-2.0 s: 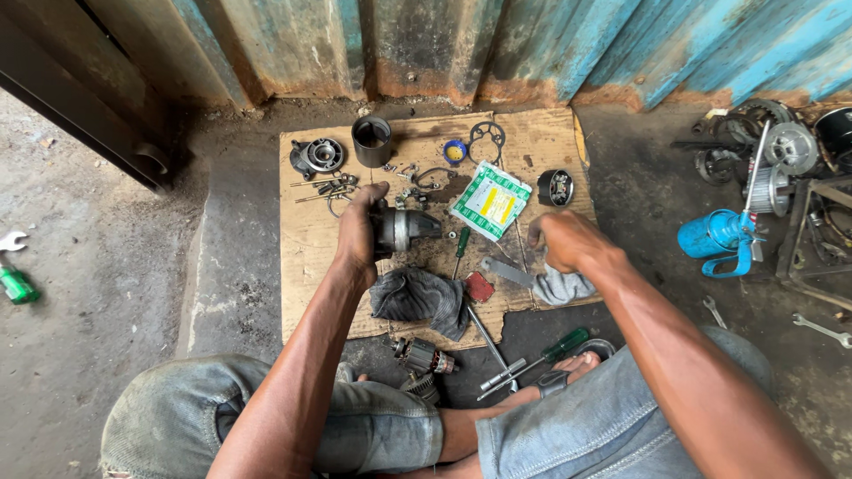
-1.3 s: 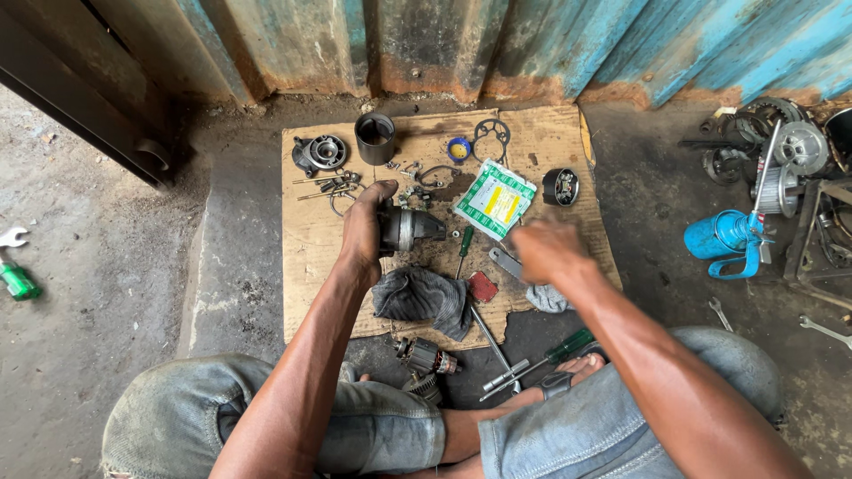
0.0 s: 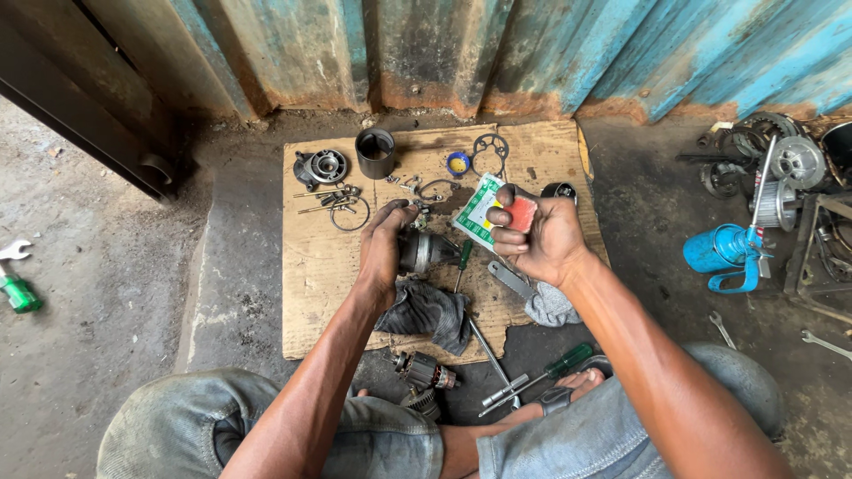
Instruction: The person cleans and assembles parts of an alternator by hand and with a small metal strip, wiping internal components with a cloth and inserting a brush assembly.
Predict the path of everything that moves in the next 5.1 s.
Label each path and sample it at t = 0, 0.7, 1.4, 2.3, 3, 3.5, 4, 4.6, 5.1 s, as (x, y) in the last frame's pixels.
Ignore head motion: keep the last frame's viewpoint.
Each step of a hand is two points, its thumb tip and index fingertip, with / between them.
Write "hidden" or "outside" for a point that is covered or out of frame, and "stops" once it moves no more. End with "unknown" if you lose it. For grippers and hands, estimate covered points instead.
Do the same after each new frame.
red sandpaper piece: (519, 214) (441, 244) (438, 250) (454, 243) (451, 256) (454, 255) (461, 239) (454, 258) (463, 237)
left hand: (411, 211)/(403, 203) (409, 216)/(397, 201) (402, 222)/(399, 216) (418, 239)/(408, 228) (413, 233)/(402, 225) (427, 237)/(410, 221) (431, 240)/(417, 224) (427, 236)/(415, 222) (437, 247)/(427, 219)
right hand: (520, 210)/(508, 203) (442, 244)/(448, 234) (428, 245)/(449, 234) (448, 246)/(445, 246) (442, 243)/(440, 242) (447, 244)/(442, 244) (445, 243)/(445, 254) (448, 246)/(449, 253) (460, 244)/(452, 239)

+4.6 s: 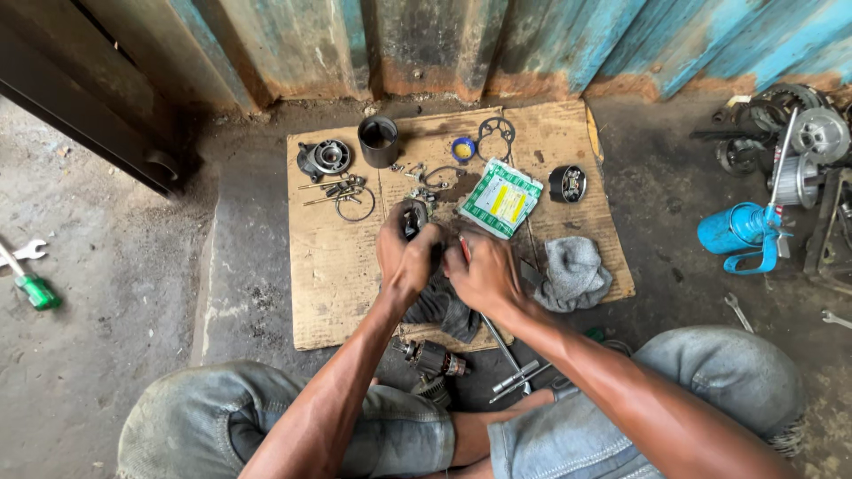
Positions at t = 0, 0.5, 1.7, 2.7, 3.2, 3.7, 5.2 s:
red sandpaper piece: (465, 249) (473, 228) (436, 247) hidden hidden (445, 230) (444, 242)
left hand: (436, 228)/(424, 213) (447, 239)/(436, 209) (414, 236)/(441, 196) (414, 235)/(436, 193) (420, 239)/(436, 191) (424, 241)/(441, 192) (420, 236)/(437, 196)
right hand: (458, 237)/(459, 244) (470, 234)/(462, 229) (465, 252)/(443, 255) (470, 248)/(444, 253) (486, 247)/(450, 242) (492, 239)/(456, 234) (482, 252)/(447, 233)

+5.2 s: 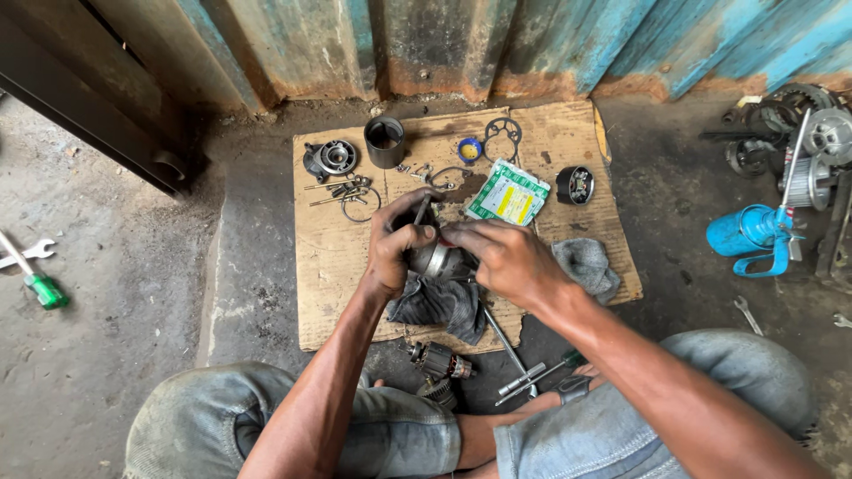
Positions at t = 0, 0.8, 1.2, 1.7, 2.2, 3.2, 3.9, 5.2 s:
left hand: (424, 238)/(441, 197) (426, 235)/(432, 193) (426, 235)/(439, 192) (429, 239)/(443, 194) (430, 208)/(437, 200) (443, 204)/(448, 229) (442, 209)/(449, 224) (430, 211)/(438, 226)
right hand: (486, 253)/(451, 234) (489, 244)/(456, 238) (490, 258)/(456, 243) (495, 238)/(460, 234) (484, 242)/(457, 231) (475, 247)/(460, 254) (481, 240)/(456, 251) (474, 246)/(450, 252)

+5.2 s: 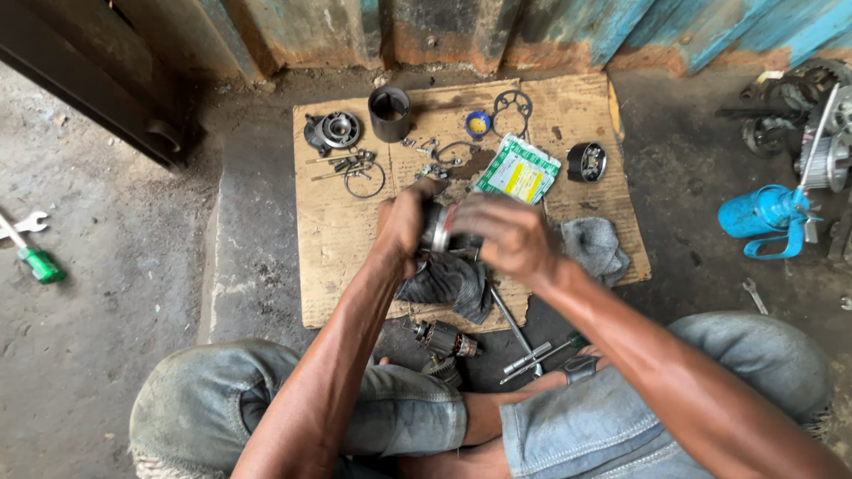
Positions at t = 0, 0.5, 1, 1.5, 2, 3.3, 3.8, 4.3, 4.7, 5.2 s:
black and silver motor housing: (442, 228) (449, 238) (443, 236) (444, 238) (449, 237) (469, 219) (479, 214) (467, 216) stops
red sandpaper piece: (450, 216) (450, 225) (450, 234) (450, 243) (453, 229) (494, 194) (500, 186) (474, 185) (470, 186) (469, 193)
left hand: (434, 190)/(442, 206) (442, 194)/(455, 201) (445, 196)/(453, 208) (447, 199)/(453, 218) (447, 195)/(452, 212) (445, 181)/(469, 202) (454, 186)/(442, 176) (463, 197)/(440, 179) (478, 242)/(457, 184) (449, 239)/(449, 187)
right hand: (479, 226)/(455, 232) (486, 232)/(462, 233) (481, 241)/(459, 246) (488, 227)/(461, 233) (491, 219)/(462, 224) (511, 190)/(490, 187) (510, 193)/(491, 191) (486, 191)/(475, 179) (492, 207)/(475, 189) (477, 213)/(465, 199)

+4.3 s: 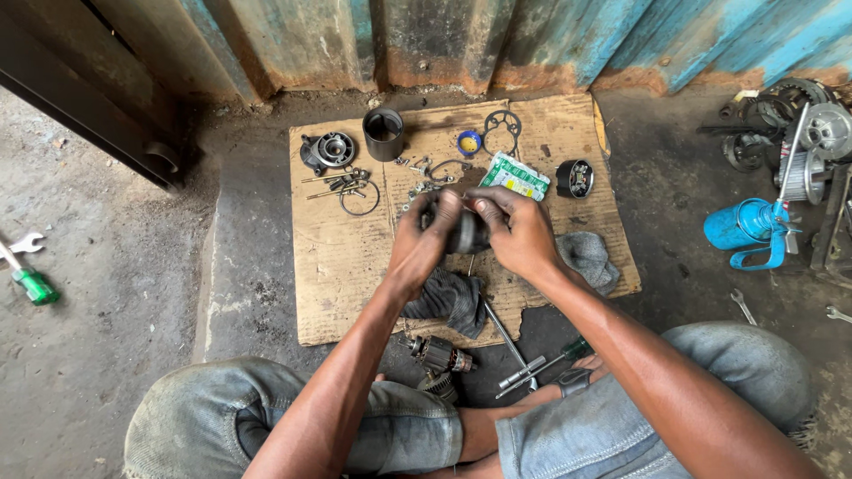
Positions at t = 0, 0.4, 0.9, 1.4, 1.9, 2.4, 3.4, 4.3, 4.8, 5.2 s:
black and silver motor housing: (462, 230) (462, 225) (460, 230) (456, 236) (456, 234) (453, 238) (451, 233) (448, 234) (441, 230) (452, 224)
red sandpaper piece: (469, 200) (464, 201) (464, 208) (461, 209) (462, 206) (460, 210) (464, 212) (456, 222) (452, 228) (460, 209)
left hand: (459, 211)/(435, 194) (473, 255)/(452, 199) (445, 253)/(444, 202) (436, 258)/(440, 208) (435, 254)/(439, 207) (433, 253)/(440, 207) (420, 251)/(439, 201) (418, 252)/(435, 205) (425, 253)/(432, 204) (443, 244)/(436, 208)
right hand: (480, 206)/(469, 194) (486, 222)/(470, 204) (472, 227)/(460, 214) (491, 218)/(460, 219) (489, 219)/(459, 217) (488, 221)/(459, 218) (497, 232)/(467, 222) (493, 222)/(468, 215) (489, 232)/(458, 227) (465, 212)/(460, 200)

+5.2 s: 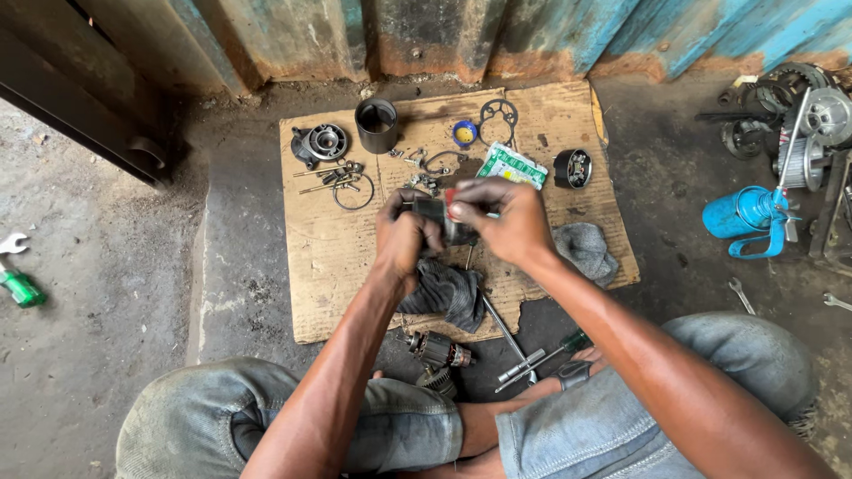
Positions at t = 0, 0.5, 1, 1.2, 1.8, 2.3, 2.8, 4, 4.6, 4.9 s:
black and silver motor housing: (443, 221) (435, 218) (433, 223) (433, 228) (435, 232) (440, 230) (434, 234) (435, 249) stops
red sandpaper piece: (451, 205) (455, 216) (450, 218) (452, 221) (450, 243) (456, 226) (450, 231) (447, 240) stops
left hand: (435, 242)/(427, 204) (435, 234)/(422, 203) (439, 235)/(422, 209) (436, 234)/(420, 213) (433, 238)/(428, 215) (439, 241)/(428, 217) (430, 237)/(422, 228) (427, 228)/(423, 231) stops
right hand: (456, 208)/(451, 196) (452, 211)/(460, 199) (454, 205)/(459, 205) (450, 208)/(459, 205) (448, 223)/(460, 221) (458, 213)/(469, 212) (452, 214)/(465, 213) (446, 215)/(447, 205) (446, 212)/(441, 209) (440, 213)/(439, 203)

